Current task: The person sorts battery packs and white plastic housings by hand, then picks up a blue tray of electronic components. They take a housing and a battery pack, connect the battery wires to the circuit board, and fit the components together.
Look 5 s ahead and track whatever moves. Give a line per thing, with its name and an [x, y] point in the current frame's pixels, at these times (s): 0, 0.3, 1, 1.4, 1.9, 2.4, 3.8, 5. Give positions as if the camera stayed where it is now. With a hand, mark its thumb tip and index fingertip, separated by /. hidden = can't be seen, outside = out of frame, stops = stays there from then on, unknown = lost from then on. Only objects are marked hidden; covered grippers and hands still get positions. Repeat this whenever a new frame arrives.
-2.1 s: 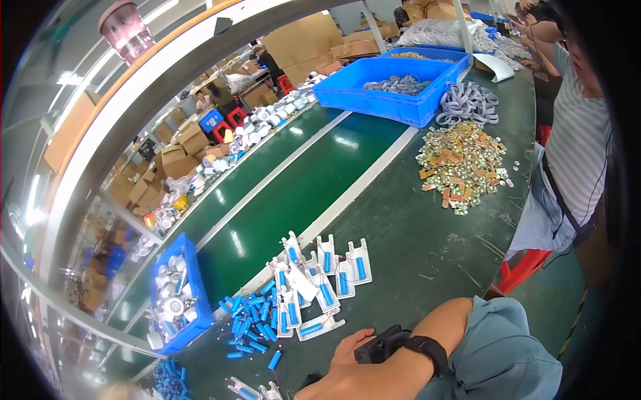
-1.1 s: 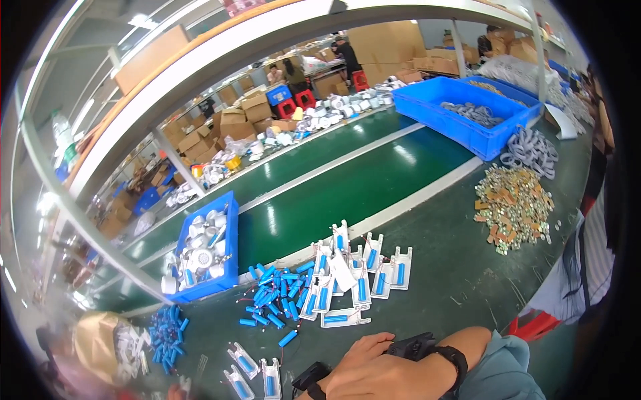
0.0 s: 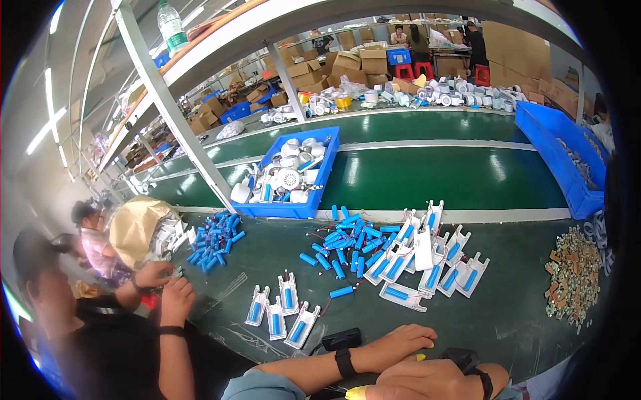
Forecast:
white housing with blue battery: hidden hidden hidden hidden hidden hidden [435, 224] [457, 216]
left hand: [410, 356]/[429, 345] [411, 356]/[430, 345] [412, 356]/[430, 344] [413, 356]/[432, 345] [419, 357]/[433, 346] [419, 359]/[430, 343] [369, 303]/[371, 279] [273, 330]/[261, 312]
right hand: outside/[363, 392] outside/[360, 393] outside/[350, 390] outside/[344, 390] outside/[344, 380] outside [412, 327]/[414, 317] [472, 223]/[466, 206]

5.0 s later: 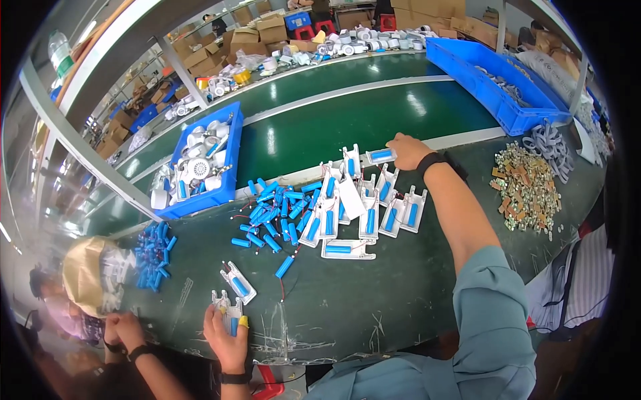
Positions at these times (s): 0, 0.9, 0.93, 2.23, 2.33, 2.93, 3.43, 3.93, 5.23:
white housing with blue battery: [347, 249] [347, 249] [347, 249] [349, 266] [349, 268] [344, 301] [322, 284] [348, 280] [339, 290]
white housing with blue battery: [381, 156] [449, 193] [454, 198] [425, 178] stops
white housing with blue battery: [351, 198] [351, 198] [351, 198] [351, 198] [351, 198] [345, 194] [419, 232] [406, 232] [415, 269]
white housing with blue battery: [370, 220] [370, 220] [370, 220] [370, 220] [370, 220] [370, 220] [370, 220] [370, 220] [365, 292]
white housing with blue battery: [330, 221] [330, 221] [330, 221] [330, 221] [330, 221] [330, 221] [330, 221] [330, 221] [397, 277]
left hand: [239, 324]/[220, 311] [228, 322]/[213, 309] [232, 322]/[217, 308] [376, 226]/[378, 205] [352, 240]/[350, 218] [338, 317]/[339, 296] [334, 306]/[319, 282] [343, 297]/[347, 272] [345, 324]/[355, 312]
right hand: [399, 159]/[388, 145] [467, 195]/[457, 174] [470, 199]/[459, 178] [420, 204]/[418, 186] [418, 205]/[417, 186] [352, 211]/[348, 197] [435, 239]/[432, 227] [390, 268]/[380, 249] [405, 306]/[404, 299]

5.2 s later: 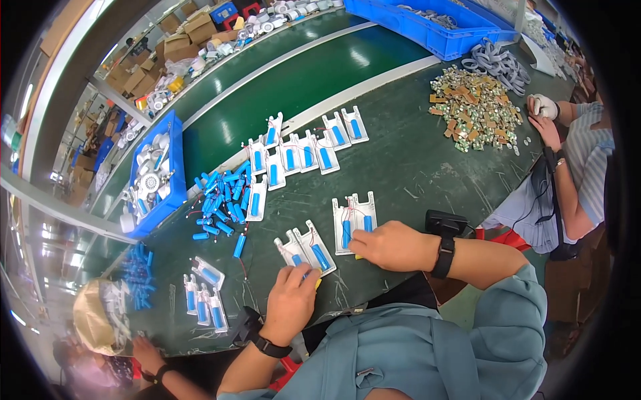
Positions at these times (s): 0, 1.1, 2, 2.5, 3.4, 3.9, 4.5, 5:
white housing with blue battery: [293, 255] [288, 146] [288, 156] stops
white housing with blue battery: [365, 216] [371, 220] [381, 192] [333, 136] stops
white housing with blue battery: [316, 251] [312, 141] stops
white housing with blue battery: [345, 228] [348, 231] [340, 240] [343, 244] [357, 129] [351, 129] stops
white housing with blue battery: hidden hidden hidden hidden [191, 294] [191, 294] [248, 281] [267, 269]
white housing with blue battery: hidden hidden hidden hidden [202, 306] [235, 300] [275, 291] [293, 281]
white housing with blue battery: hidden hidden hidden hidden [218, 314] [247, 307] [287, 295] [313, 290]
left hand: [312, 287]/[317, 273] [293, 170]/[300, 158] [340, 271]/[335, 222] [348, 273]/[330, 227] [349, 260]/[334, 227] [241, 290]/[211, 272] [295, 304]/[268, 288] [270, 283]/[261, 259]
right hand: [367, 255]/[363, 249] [366, 259]/[364, 254] [391, 236]/[382, 229] [343, 174]/[338, 161] [367, 124]/[367, 116] [338, 254]/[325, 249] [324, 330]/[305, 320] [329, 325]/[306, 293]

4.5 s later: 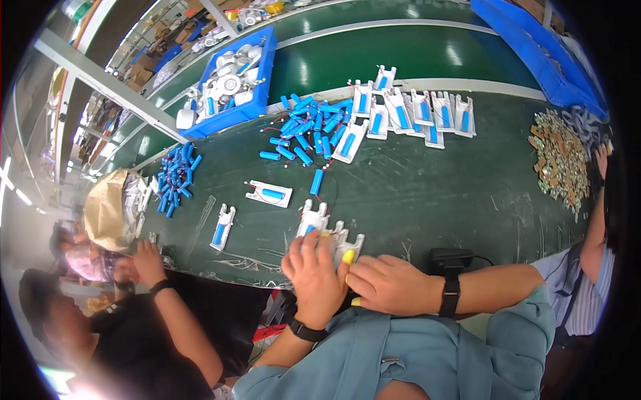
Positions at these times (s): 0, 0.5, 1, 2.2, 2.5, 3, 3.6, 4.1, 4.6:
white housing with blue battery: [311, 222] [338, 217] [338, 254] [344, 248] [353, 239] [401, 112] stops
white housing with blue battery: [333, 243] [354, 240] [361, 246] [365, 253] [375, 237] [420, 111] [426, 107] stops
white housing with blue battery: [350, 252] [376, 257] [393, 260] [391, 254] [407, 238] [443, 115] [456, 111] stops
pile of blue battery packs: [306, 128] [306, 128] [306, 128] [306, 128] [306, 128] [306, 128] [309, 128] [300, 148] [273, 156]
left hand: [344, 263]/[325, 237] [330, 233]/[332, 204] [335, 277]/[352, 229] [350, 276]/[363, 236] [359, 261]/[375, 217] [408, 133]/[414, 96] [303, 125]/[303, 104] [314, 134]/[316, 116] [325, 144]/[338, 126]
right hand: [364, 302]/[353, 284] [367, 297]/[364, 257] [386, 287]/[379, 236] [377, 280]/[362, 230] [395, 263]/[382, 211] [437, 139]/[432, 95] [406, 195]/[400, 160] [363, 178]/[356, 148] [365, 176]/[358, 149]

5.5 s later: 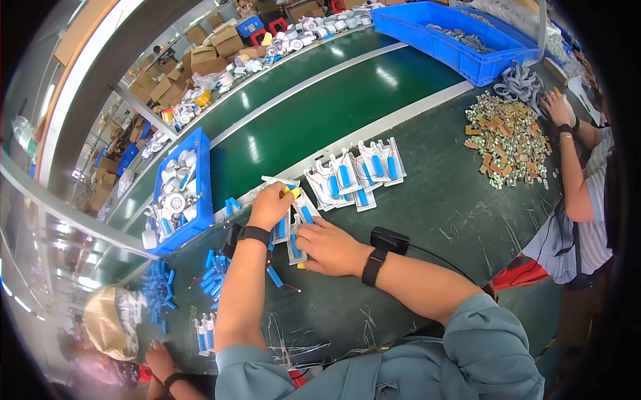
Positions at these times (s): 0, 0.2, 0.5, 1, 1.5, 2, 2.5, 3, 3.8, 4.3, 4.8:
white housing with blue battery: [284, 185] [284, 181] [288, 178] [287, 178] [281, 180] [295, 205] [295, 199] hidden hidden hidden hidden
white housing with blue battery: [281, 227] [281, 227] [281, 227] [281, 227] [281, 227] [280, 218] [279, 210] [296, 194] [292, 202] [292, 202] hidden
white housing with blue battery: [295, 245] [294, 243] [293, 241] [293, 241] [293, 241] [293, 241] [292, 238] [290, 239] [288, 233] [261, 215] [278, 216]
left hand: [291, 197]/[285, 195] [293, 193]/[285, 193] [290, 188]/[281, 187] [295, 183]/[282, 168] [289, 186]/[283, 175] [294, 219]/[296, 195] [271, 232]/[273, 209] [280, 217]/[287, 199] [291, 263]/[291, 255] [251, 230]/[251, 220] [279, 229]/[286, 210]
right hand: [309, 266]/[301, 247] [305, 265]/[300, 245] [299, 263]/[290, 230] [314, 242]/[307, 230] [314, 243]/[306, 233] [311, 251]/[306, 243] [301, 267]/[294, 259] [301, 266]/[294, 259] [306, 255]/[304, 251] [304, 254]/[305, 255] [306, 267]/[306, 268]

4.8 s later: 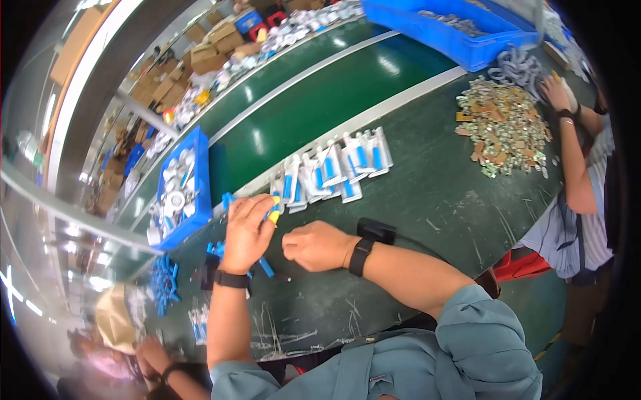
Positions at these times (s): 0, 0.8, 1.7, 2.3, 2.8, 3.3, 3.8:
white housing with blue battery: hidden [199, 319] [286, 299] [309, 295] [299, 288] [306, 282] [311, 283]
white housing with blue battery: hidden [208, 321] [303, 306] [326, 289] [322, 287] [327, 288] [330, 289]
white housing with blue battery: hidden [217, 316] [323, 306] [347, 289] [346, 290] [349, 290] [352, 289]
white housing with blue battery: [241, 290] [241, 290] [345, 289] [369, 275] [370, 272] stops
left hand: [270, 218]/[275, 199] [213, 327]/[201, 315] [325, 322]/[305, 303] [324, 318]/[315, 275] [270, 283]/[252, 257] [329, 312]/[324, 273] [335, 311]/[327, 273]
right hand: [297, 254]/[297, 255] [284, 283]/[271, 279] [361, 318]/[360, 311] [366, 311]/[344, 271] [355, 317]/[342, 275] [353, 317]/[343, 275] [358, 313]/[344, 273]

